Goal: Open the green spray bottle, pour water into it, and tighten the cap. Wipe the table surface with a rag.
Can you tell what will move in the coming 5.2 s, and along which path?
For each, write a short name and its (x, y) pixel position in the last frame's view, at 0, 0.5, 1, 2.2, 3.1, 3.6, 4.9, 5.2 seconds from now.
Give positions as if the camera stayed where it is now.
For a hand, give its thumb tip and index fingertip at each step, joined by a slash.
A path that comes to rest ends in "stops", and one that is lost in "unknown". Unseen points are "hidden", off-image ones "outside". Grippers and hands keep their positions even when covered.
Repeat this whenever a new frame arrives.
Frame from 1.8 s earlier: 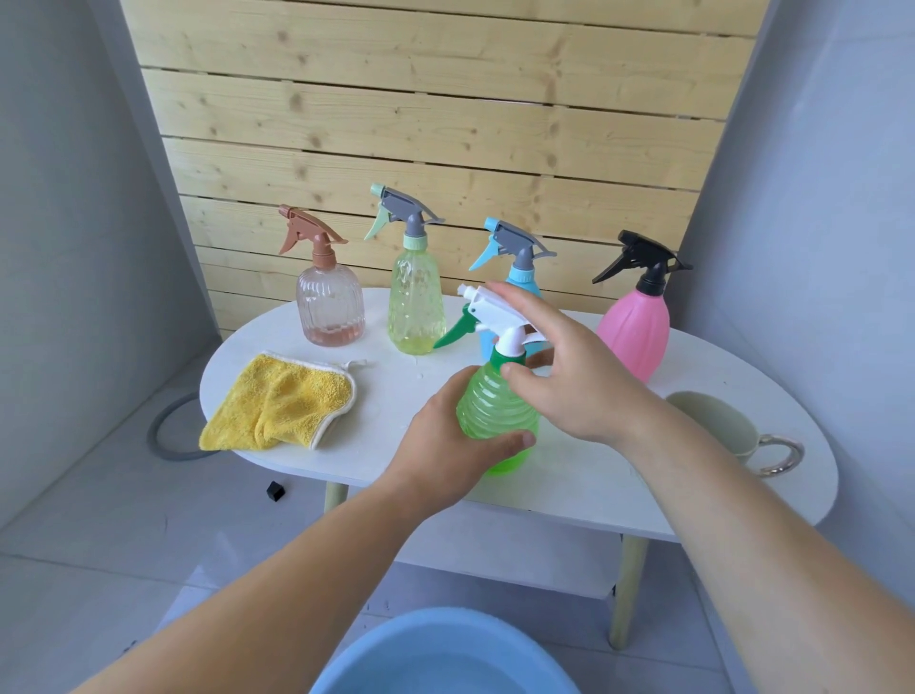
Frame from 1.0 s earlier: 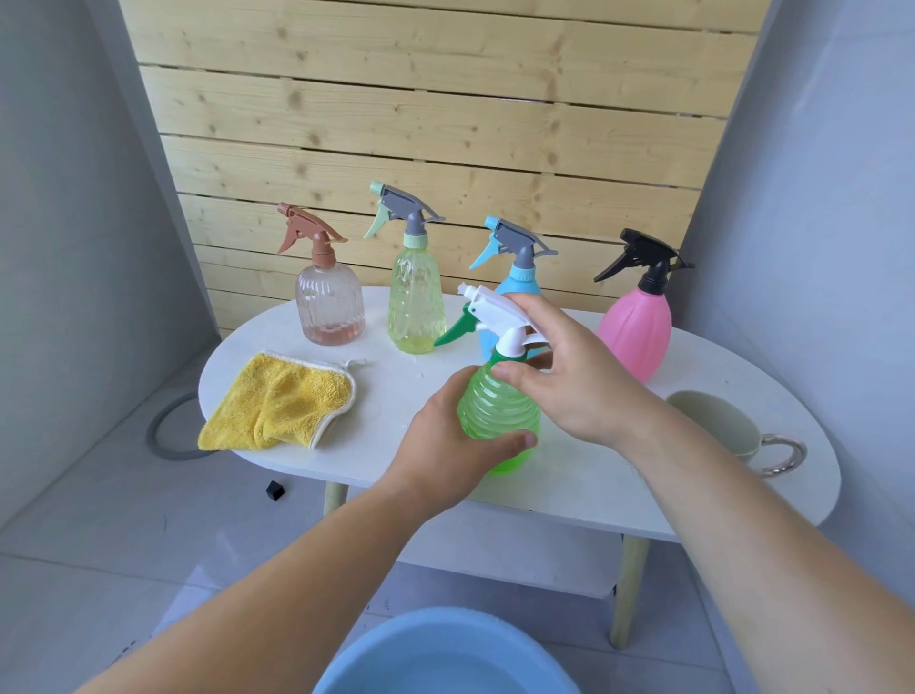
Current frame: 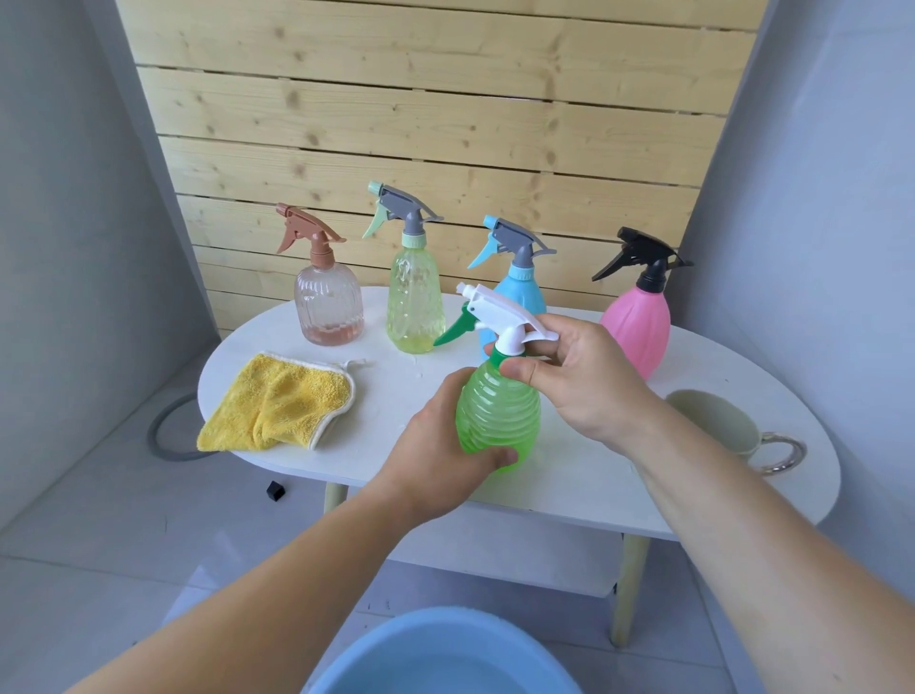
green ribbed spray bottle with white head: (497, 401) (498, 401) (658, 283) (741, 343) stops
yellow rag with white trim: (277, 403) (277, 403) (277, 403) (277, 403) (277, 403) (278, 391) (403, 377) (424, 388)
left hand: (514, 456)/(492, 378) (521, 450)/(492, 378) (685, 339)/(639, 249) (727, 353)/(724, 351) (679, 330)/(687, 338) (357, 411)/(345, 377) (447, 394)/(435, 382) (448, 420)/(446, 393)
right hand: (506, 368)/(499, 341) (512, 369)/(519, 360) (710, 271)/(683, 256) (767, 332)/(751, 320) (783, 317)/(768, 324) (548, 498)/(559, 478) (549, 507)/(558, 478) (549, 509)/(557, 479)

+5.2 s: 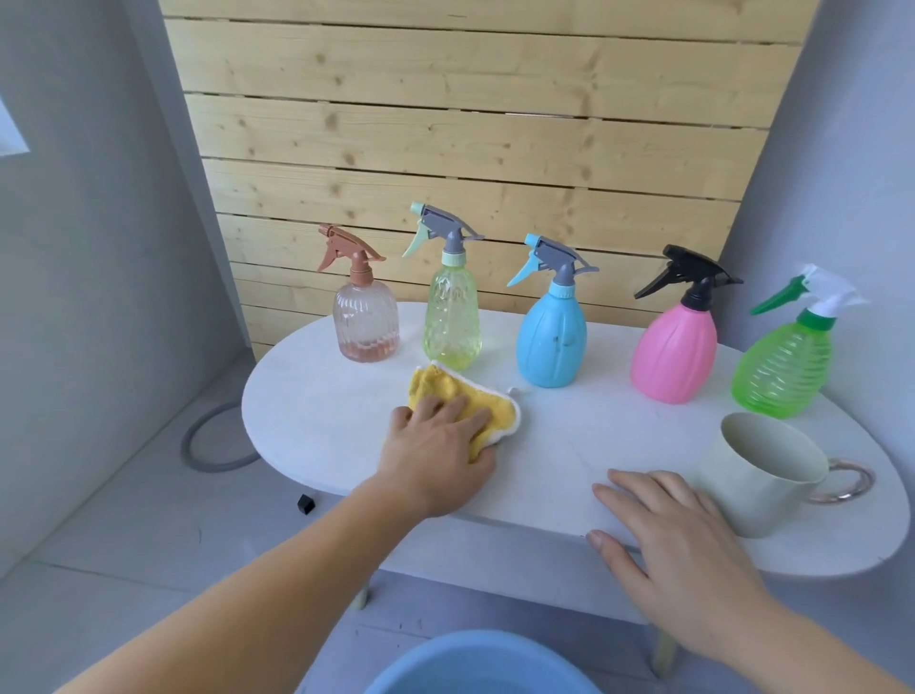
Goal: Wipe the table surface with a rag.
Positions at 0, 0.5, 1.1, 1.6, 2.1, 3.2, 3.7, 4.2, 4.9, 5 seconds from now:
yellow rag with white trim: (460, 405) (455, 415) (591, 436) (500, 451) (578, 472) (683, 431) (730, 472) (844, 497) (815, 477) (854, 487)
cream mug with metallic ring handle: (761, 474) (761, 474) (761, 474) (761, 474) (761, 474) (821, 440) (829, 427) (831, 402) stops
left hand: (491, 440)/(486, 411) (464, 428)/(474, 412) (605, 459)/(595, 451) (523, 488)/(504, 450) (599, 522)/(562, 444) (700, 463)/(673, 424) (720, 516)/(682, 474) (865, 553)/(811, 513) (833, 523)/(787, 497) (887, 546)/(825, 510)
right hand: (601, 535)/(606, 503) (601, 539)/(603, 507) (604, 538)/(597, 503) (622, 548)/(624, 516) (741, 456)/(722, 454) (901, 455)/(883, 465) outside/(892, 454) outside/(895, 430) outside/(894, 429) outside/(897, 428)

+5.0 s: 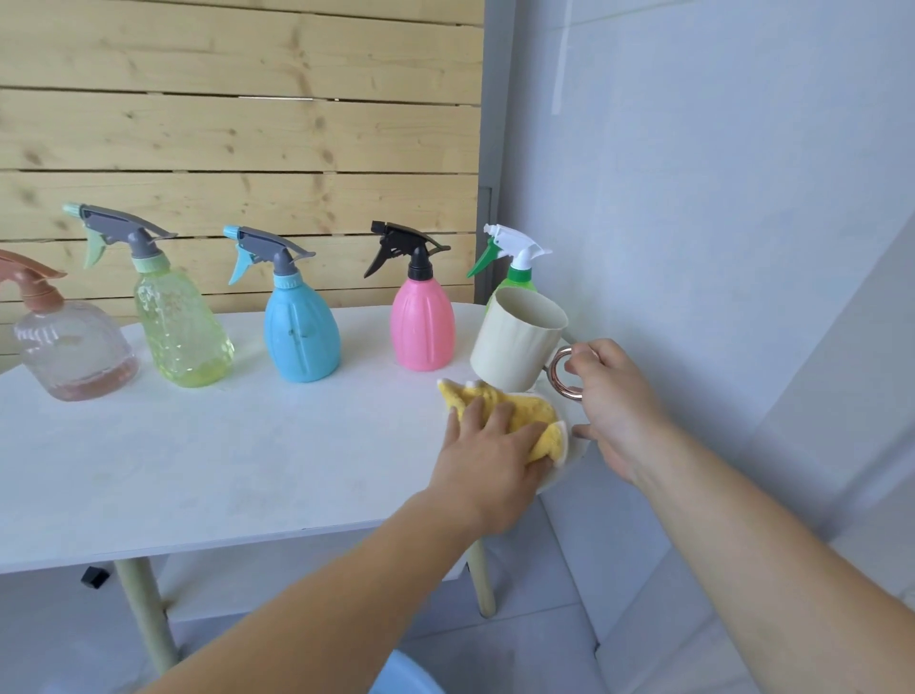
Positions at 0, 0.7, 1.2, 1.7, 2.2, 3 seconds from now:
yellow rag with white trim: (505, 418) (317, 455) (313, 453) (308, 452) outside outside
cream mug with metallic ring handle: (518, 339) (478, 413) (470, 417) (450, 423) stops
left hand: (550, 459)/(539, 437) (342, 489)/(348, 444) (341, 486)/(344, 450) (330, 488)/(339, 447) (30, 493)/(52, 477) (40, 479)/(21, 446)
right hand: (581, 345)/(563, 357) (535, 397)/(534, 412) (525, 400)/(516, 414) (438, 348)/(431, 353) (290, 501)/(302, 516) (293, 502)/(302, 506)

